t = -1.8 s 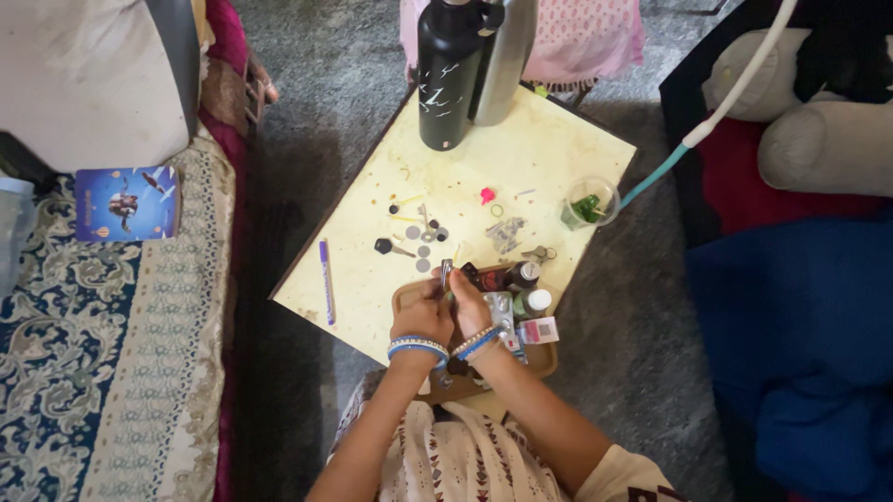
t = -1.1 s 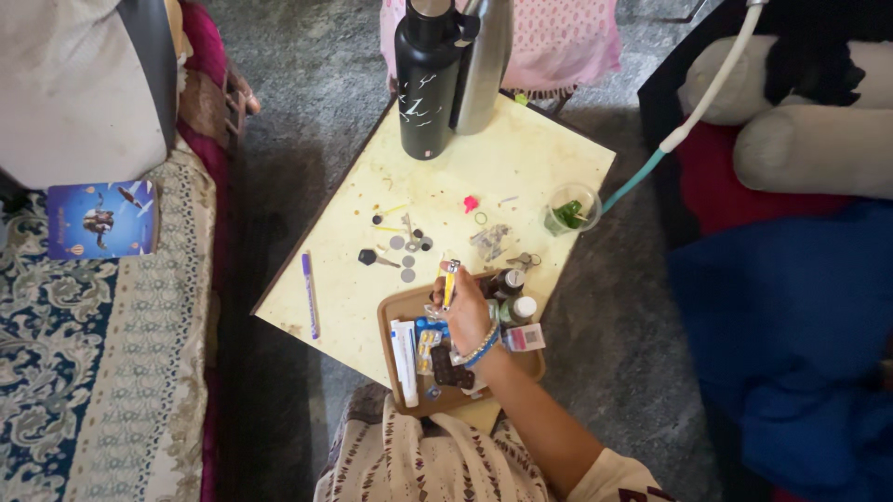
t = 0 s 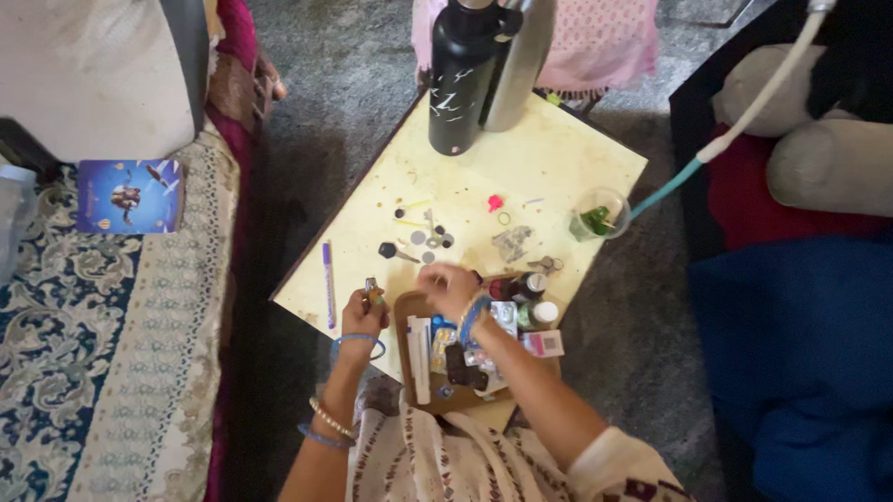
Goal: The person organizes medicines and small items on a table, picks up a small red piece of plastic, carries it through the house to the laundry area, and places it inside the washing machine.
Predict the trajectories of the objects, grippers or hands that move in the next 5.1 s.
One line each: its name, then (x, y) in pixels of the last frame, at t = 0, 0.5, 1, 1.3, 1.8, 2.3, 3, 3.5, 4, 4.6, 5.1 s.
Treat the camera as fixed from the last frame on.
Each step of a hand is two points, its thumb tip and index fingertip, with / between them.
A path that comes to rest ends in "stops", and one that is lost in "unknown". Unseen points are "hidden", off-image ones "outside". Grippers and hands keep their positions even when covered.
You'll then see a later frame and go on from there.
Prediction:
thin yellow stick: (412, 223) (412, 223) (375, 219) (344, 234) hidden hidden hidden hidden hidden hidden hidden
pale yellow stick: (417, 204) (417, 204) (417, 204) (417, 204) (417, 204) (421, 202) (284, 128) hidden hidden hidden hidden
thin yellow strip: (460, 262) (460, 262) (460, 262) (460, 262) (460, 262) (460, 262) (460, 262) (460, 262) (460, 262) (460, 262) (445, 246)
left hand: (381, 300)/(382, 296) (392, 292)/(386, 303) stops
right hand: (421, 281)/(421, 280) (415, 225)/(420, 229) (381, 233)/(381, 231) (356, 244)/(360, 240) (395, 165)/(395, 164) (424, 204)/(422, 202) (358, 156)/(358, 129) (402, 254)/(401, 249) (431, 231)/(429, 228) (472, 241)/(476, 239) (447, 243)/(450, 247)

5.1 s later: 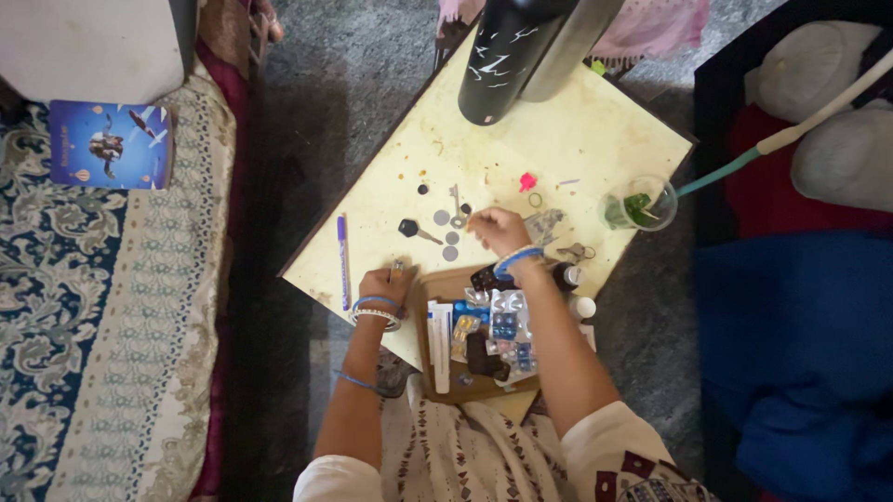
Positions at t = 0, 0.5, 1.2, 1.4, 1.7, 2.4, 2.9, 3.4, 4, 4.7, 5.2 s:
silver coin: (441, 218) (441, 218) (441, 218) (441, 218) (442, 218) (481, 220) (480, 221) (479, 223) (459, 235) hidden hidden
right hand: (471, 223)/(473, 227) (472, 211)/(469, 215) (452, 186)/(452, 180) (451, 220)/(454, 211) (445, 226)/(446, 211) (482, 221)/(483, 214) (476, 228)/(481, 212) (472, 226)/(483, 214) (455, 244)/(454, 234) (462, 237)/(463, 233) (442, 265)/(458, 259)

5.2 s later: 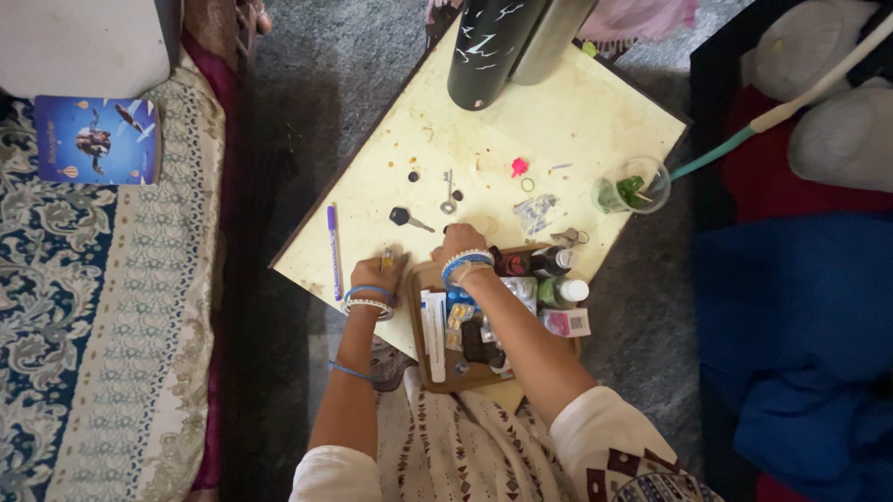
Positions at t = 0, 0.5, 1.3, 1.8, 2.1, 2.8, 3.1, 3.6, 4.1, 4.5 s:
small black cap: (413, 176) (413, 176) (413, 176) (413, 176) (413, 176) (413, 176) (413, 176) (412, 187) (415, 196) (428, 220)
right hand: (433, 252)/(450, 246) (423, 251)/(431, 249) (431, 267)/(437, 263) (443, 275)/(430, 268) (444, 256)/(440, 258) (457, 200)/(452, 201) (450, 187)/(446, 183) (418, 184)/(409, 180) (419, 198)/(412, 194) (440, 244)/(436, 237)

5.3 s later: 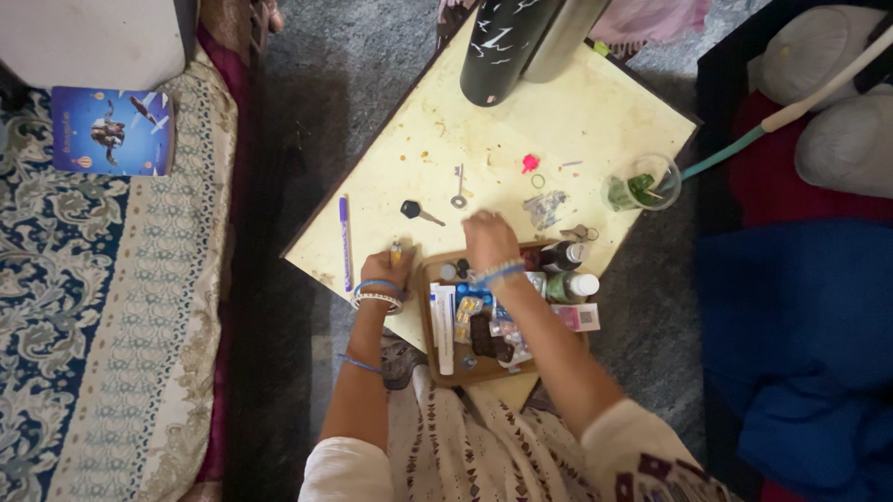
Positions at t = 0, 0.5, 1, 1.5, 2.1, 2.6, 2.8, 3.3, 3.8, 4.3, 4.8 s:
yellow and silver nail clipper: (396, 254) (391, 251) (392, 252) (392, 251) (391, 248) (389, 269) (392, 302) (390, 337) (439, 330) (501, 346) (492, 324)
silver key: (459, 187) (455, 185) (426, 201) (419, 212) (467, 264) (501, 345) (491, 352) (487, 343) (467, 337) stops
left hand: (410, 251)/(402, 271) (406, 249)/(399, 272) (407, 247)/(405, 272) (408, 248)/(406, 272) (407, 250)/(397, 268) (403, 273)/(404, 281) (388, 294)/(406, 296) (391, 334)/(404, 328) (443, 351)/(452, 324) (481, 352)/(483, 331) (450, 351)/(451, 336)
right hand: (471, 230)/(468, 234) (456, 200)/(464, 204) (435, 210)/(439, 209) (431, 219)/(435, 217) (478, 279)/(482, 275) (509, 358)/(508, 347) (512, 370)/(505, 363) (509, 360)/(508, 352) (504, 362)/(506, 350) (517, 347)/(514, 324) (526, 326)/(518, 324)

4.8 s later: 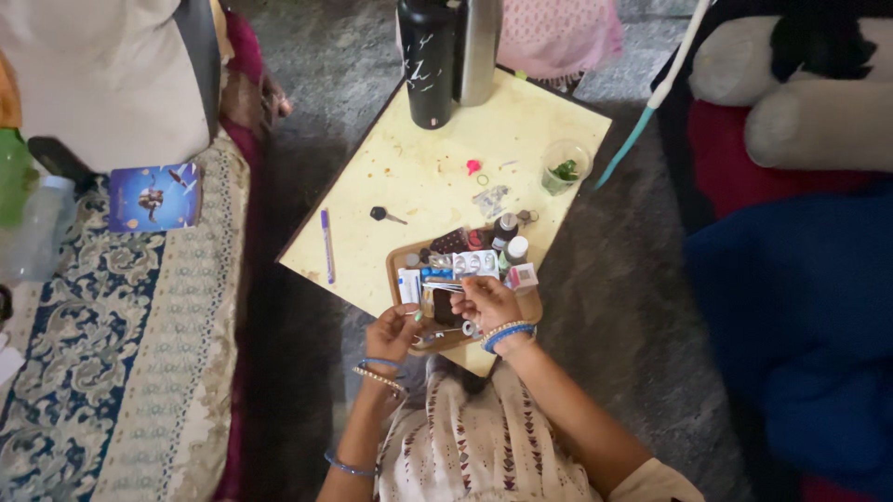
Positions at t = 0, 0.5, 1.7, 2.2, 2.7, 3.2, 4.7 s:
yellow and silver nail clipper: (442, 286) (408, 298) (565, 492) outside outside outside outside
left hand: (415, 320)/(416, 308) (384, 302)/(388, 291) (540, 477)/(545, 468) outside outside outside outside
right hand: (470, 282)/(465, 285) (432, 296)/(427, 298) outside/(593, 496) outside outside outside outside

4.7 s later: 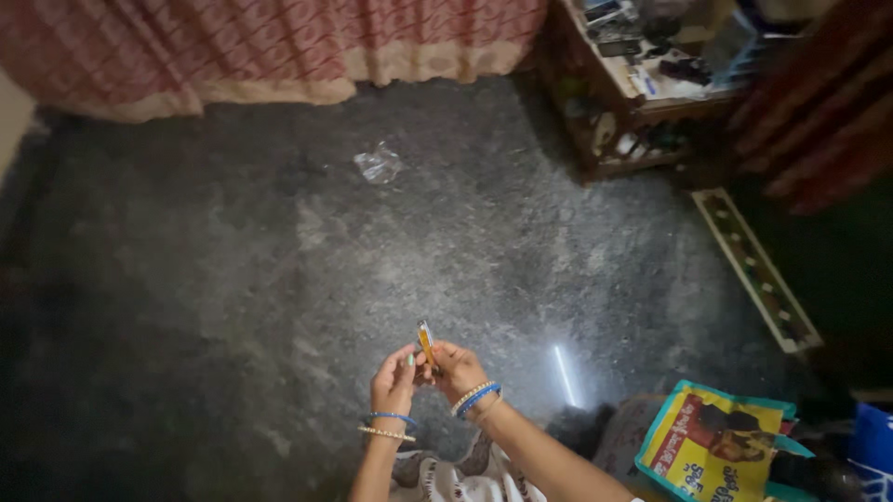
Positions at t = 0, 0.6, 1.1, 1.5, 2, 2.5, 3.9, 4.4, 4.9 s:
yellow and silver nail clipper: (427, 346) (395, 253) (432, 195) (502, 150) (541, 122) (551, 71) (631, 3) outside outside
left hand: (411, 361)/(415, 349) (396, 258)/(396, 252) (425, 194)/(421, 186) (494, 153)/(487, 142) (533, 125)/(529, 113) (547, 75)/(547, 64) (622, 4)/(621, 1) outside outside
right hand: (437, 346)/(426, 353) (398, 262)/(395, 250) (450, 200)/(445, 196) (522, 153)/(514, 153) (561, 126)/(554, 127) (558, 76)/(554, 76) (642, 3)/(638, 1) outside outside

